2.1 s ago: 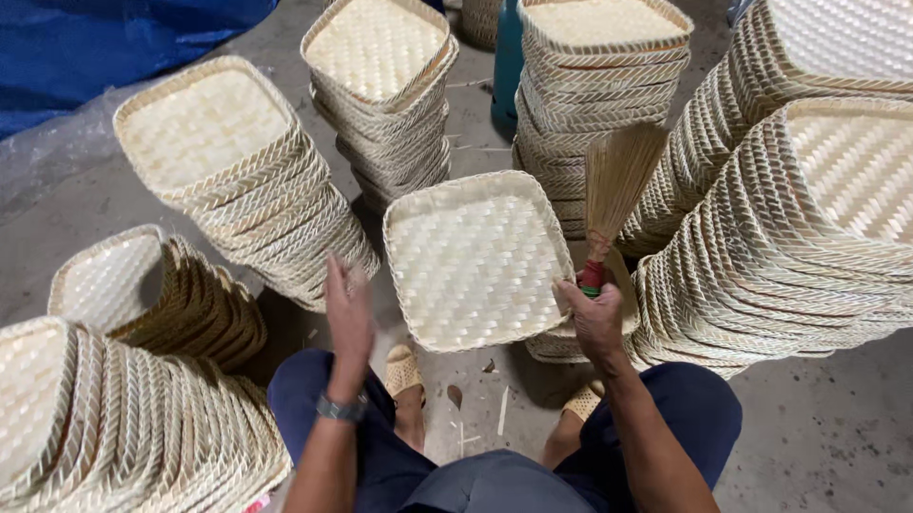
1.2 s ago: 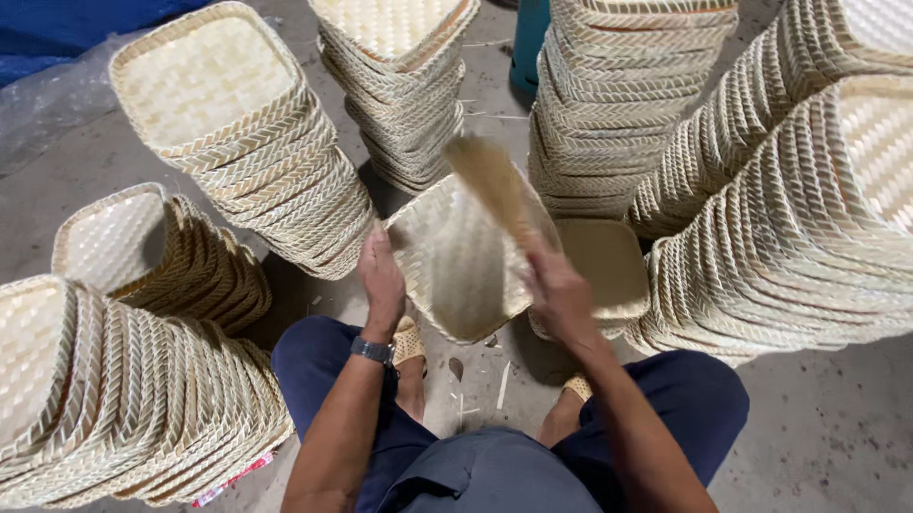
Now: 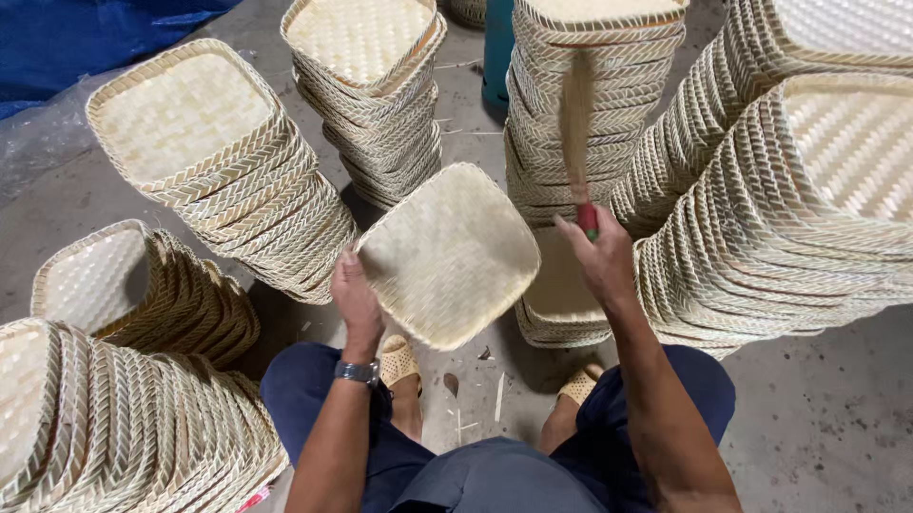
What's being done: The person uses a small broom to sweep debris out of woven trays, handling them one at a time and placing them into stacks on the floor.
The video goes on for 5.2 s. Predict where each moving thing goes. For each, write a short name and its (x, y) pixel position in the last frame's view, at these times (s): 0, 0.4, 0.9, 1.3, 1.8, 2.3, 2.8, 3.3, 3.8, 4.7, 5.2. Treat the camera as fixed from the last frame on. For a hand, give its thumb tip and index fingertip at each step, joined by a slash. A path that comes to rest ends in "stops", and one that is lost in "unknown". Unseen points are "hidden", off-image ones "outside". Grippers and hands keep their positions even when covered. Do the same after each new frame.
small straw broom with red handle: (578, 150) (562, 199) (493, 237) (547, 212) (430, 270) (417, 310) (604, 213) (546, 243) (538, 239) (540, 254) (526, 273)
square woven bamboo tray: (448, 256) (459, 285) (454, 254) (455, 254) (443, 250) (406, 226) (452, 238) (573, 257) (594, 251) (577, 265) (577, 265)
left hand: (347, 250)/(364, 245) (374, 256)/(349, 246) (467, 288)/(472, 261) (414, 282)/(416, 255) (393, 275)/(402, 261) (365, 272)/(362, 246) (451, 294)/(453, 278) (548, 326)/(560, 317) (586, 319)/(596, 299) (403, 262)/(396, 243) (138, 198)/(119, 216)
right hand: (558, 222)/(570, 222) (532, 277)/(544, 267) (514, 311)/(527, 274) (580, 266)/(579, 248) (502, 302)/(492, 286) (485, 350)/(472, 337) (623, 271)/(631, 258) (577, 296)/(588, 278) (565, 294)/(577, 273) (570, 297)/(574, 277) (559, 311)/(562, 294)

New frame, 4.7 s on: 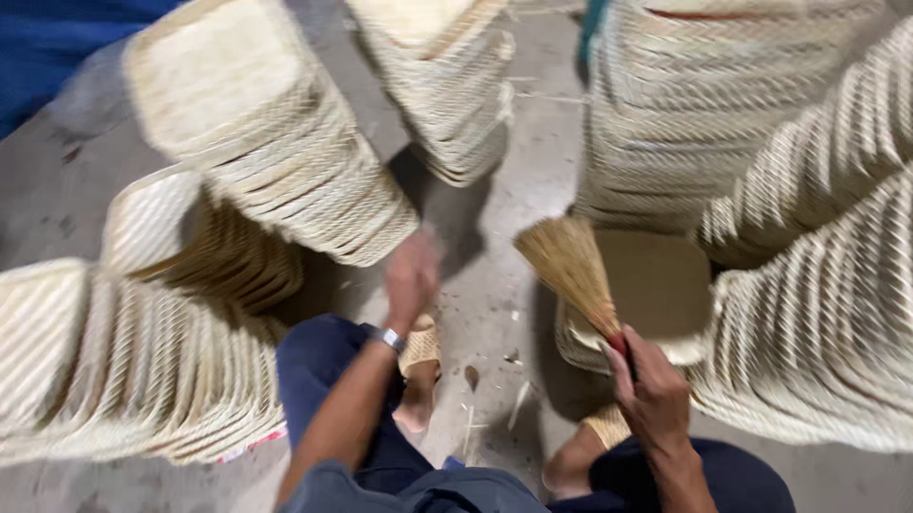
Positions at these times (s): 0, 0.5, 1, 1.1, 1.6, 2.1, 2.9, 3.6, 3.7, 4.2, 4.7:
small straw broom with red handle: (585, 289) (568, 301) (571, 298) (576, 294) (535, 215) (494, 315) (462, 313) (691, 257) (659, 261) (509, 269) (571, 263)
square woven bamboo tray: (214, 74) (229, 78) (199, 47) (207, 42) (444, 200) (464, 205) (488, 235) (500, 314) (497, 319) (497, 313) (475, 283)
left hand: (434, 256)/(428, 235) (192, 140)/(175, 155) (121, 94)/(118, 84) (120, 97)/(105, 75) (342, 208)/(343, 183) (378, 224)/(372, 197) (395, 257)/(391, 223) (434, 279)/(424, 253) (483, 295)/(491, 279) (479, 306)/(486, 295) (416, 292)/(431, 278)
right hand: (609, 351)/(620, 328) (594, 356)/(604, 336) (594, 350)/(608, 329) (597, 345)/(611, 321) (562, 274)/(561, 268) (541, 334)/(530, 321) (520, 349)/(506, 333) (589, 314)/(610, 316) (561, 324)/(587, 325) (560, 354)/(572, 318) (591, 327)/(594, 302)

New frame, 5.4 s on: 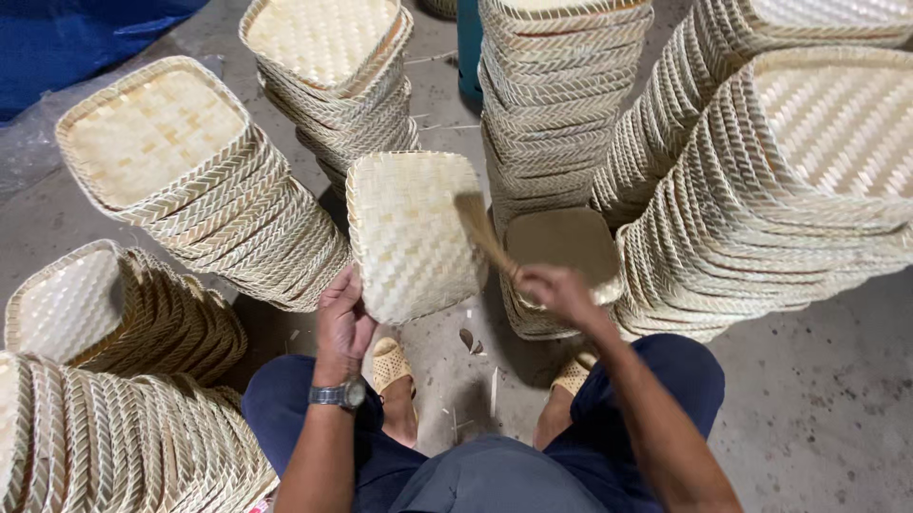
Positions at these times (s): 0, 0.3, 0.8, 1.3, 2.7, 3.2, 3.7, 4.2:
small straw broom with red handle: (489, 242) (408, 294) (560, 193) (564, 200) (535, 248) (529, 251) (527, 260) (520, 292)
square woven bamboo tray: (417, 235) (385, 224) (454, 239) (455, 295) (562, 258) (561, 255) (569, 261) (569, 261)
left hand: (357, 277)/(363, 261) (351, 269)/(359, 254) (466, 329)/(475, 305) (366, 297)/(386, 293) (485, 275)/(489, 279) (523, 293)/(520, 292) (511, 291)/(507, 283) (201, 209)/(165, 202)
right hand: (520, 284)/(515, 269) (499, 331)/(480, 321) (497, 271)/(501, 281) (541, 267)/(544, 261) (566, 298)/(572, 280) (557, 305)/(563, 284) (554, 313)/(561, 295) (551, 330)/(554, 308)

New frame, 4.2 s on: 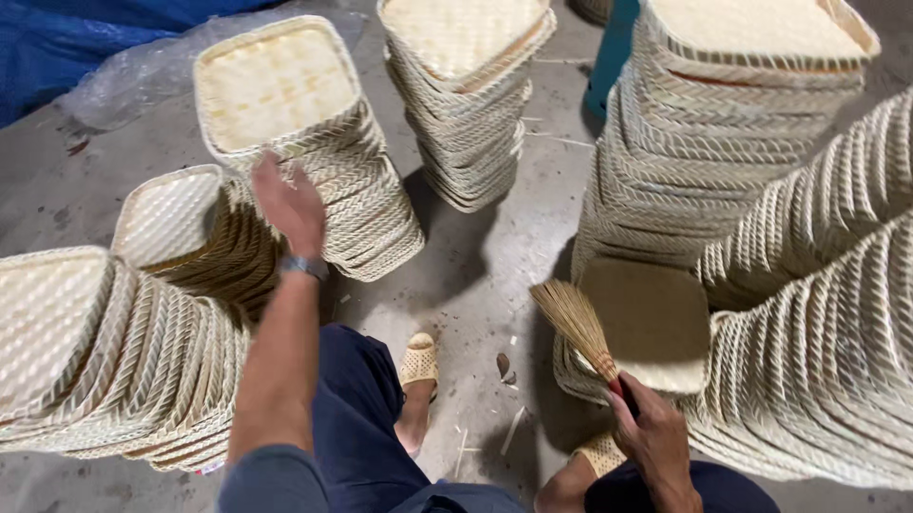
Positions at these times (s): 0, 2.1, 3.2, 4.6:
small straw broom with red handle: (588, 339) (600, 354) (539, 154) (718, 243)
square woven bamboo tray: (278, 86) (288, 97) (480, 186) (549, 297)
left hand: (298, 164)/(269, 151) (233, 147)/(222, 145) (381, 158)/(389, 138) (440, 264)/(449, 251)
right hand: (610, 393)/(621, 370) (619, 398)/(628, 389) (590, 231)/(586, 216) (680, 319)/(676, 310)

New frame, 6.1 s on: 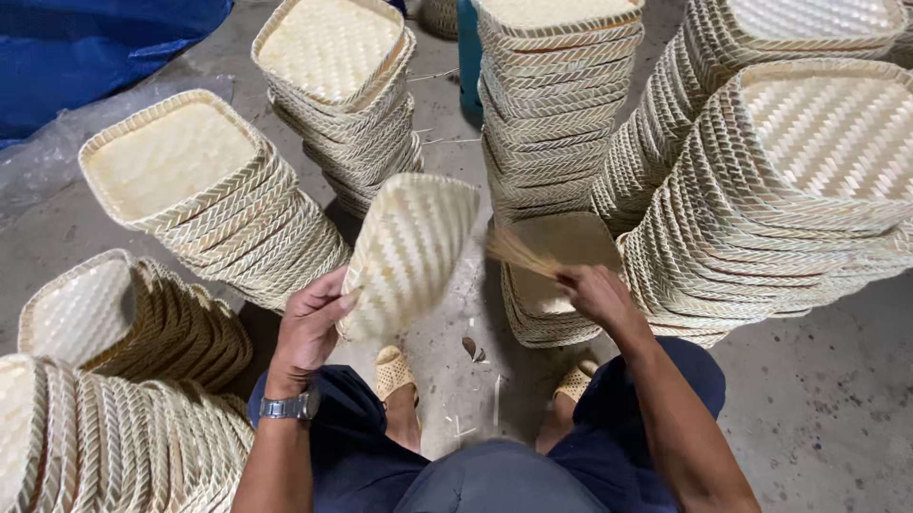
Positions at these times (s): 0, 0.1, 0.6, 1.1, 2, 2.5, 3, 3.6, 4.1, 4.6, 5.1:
small straw broom with red handle: (531, 259) (536, 267) (412, 253) (486, 255) (658, 254) (675, 257) (664, 259) (666, 274) (651, 268) (634, 270) (411, 292)
square woven bamboo tray: (409, 256) (395, 256) (403, 224) (392, 210) (494, 243) (570, 241) (553, 242) (564, 258) stops
square woven bamboo tray: (173, 157) (173, 157) (173, 157) (173, 157) (173, 157) (173, 157) (173, 157) (173, 157) (173, 157) (144, 149) (315, 159)
left hand: (354, 303)/(360, 270) (343, 300)/(345, 266) (381, 263)/(376, 235) (346, 260)/(341, 230) (491, 307)/(497, 290) (562, 302)/(577, 294) (550, 304)/(566, 295) (476, 294)/(457, 270) (123, 189)/(65, 204) (58, 200)/(44, 205) (215, 197)/(198, 179)
right hand: (555, 281)/(548, 269) (556, 289)/(558, 275) (491, 290)/(478, 267) (513, 285)/(509, 281) (663, 310)/(681, 298) (680, 325)/(696, 314) (671, 325)/(690, 312) (674, 334)/(685, 323) (656, 291)/(636, 298) (648, 314)/(659, 299) (483, 325)/(474, 301)

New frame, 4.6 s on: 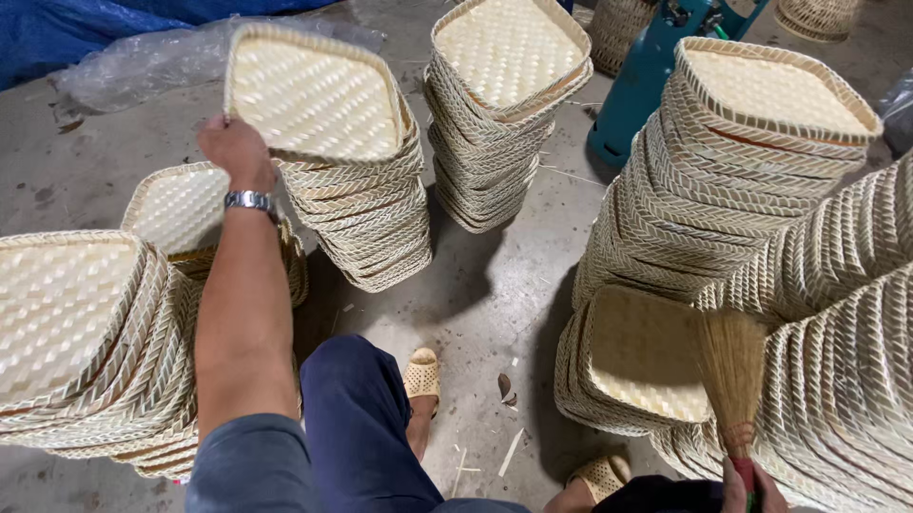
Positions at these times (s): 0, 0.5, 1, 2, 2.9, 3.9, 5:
small straw broom with red handle: (733, 399) (513, 335) (513, 324) (656, 290) (662, 306) (512, 316) (492, 310)
square woven bamboo tray: (315, 95) (478, 171) (550, 258) (548, 291) (557, 332) (528, 307) (489, 263)
left hand: (228, 114)/(215, 114) (376, 173)/(366, 150) (468, 251)/(460, 230) (470, 276)/(471, 255) (561, 321)/(562, 312) (485, 303)/(496, 295) (440, 271)/(444, 255)
right hand: (732, 454)/(751, 443) (574, 402)/(573, 372) (557, 384)/(543, 366) (687, 348)/(676, 334) (613, 373)/(623, 368) (580, 388)/(560, 369) (558, 403)/(538, 383)

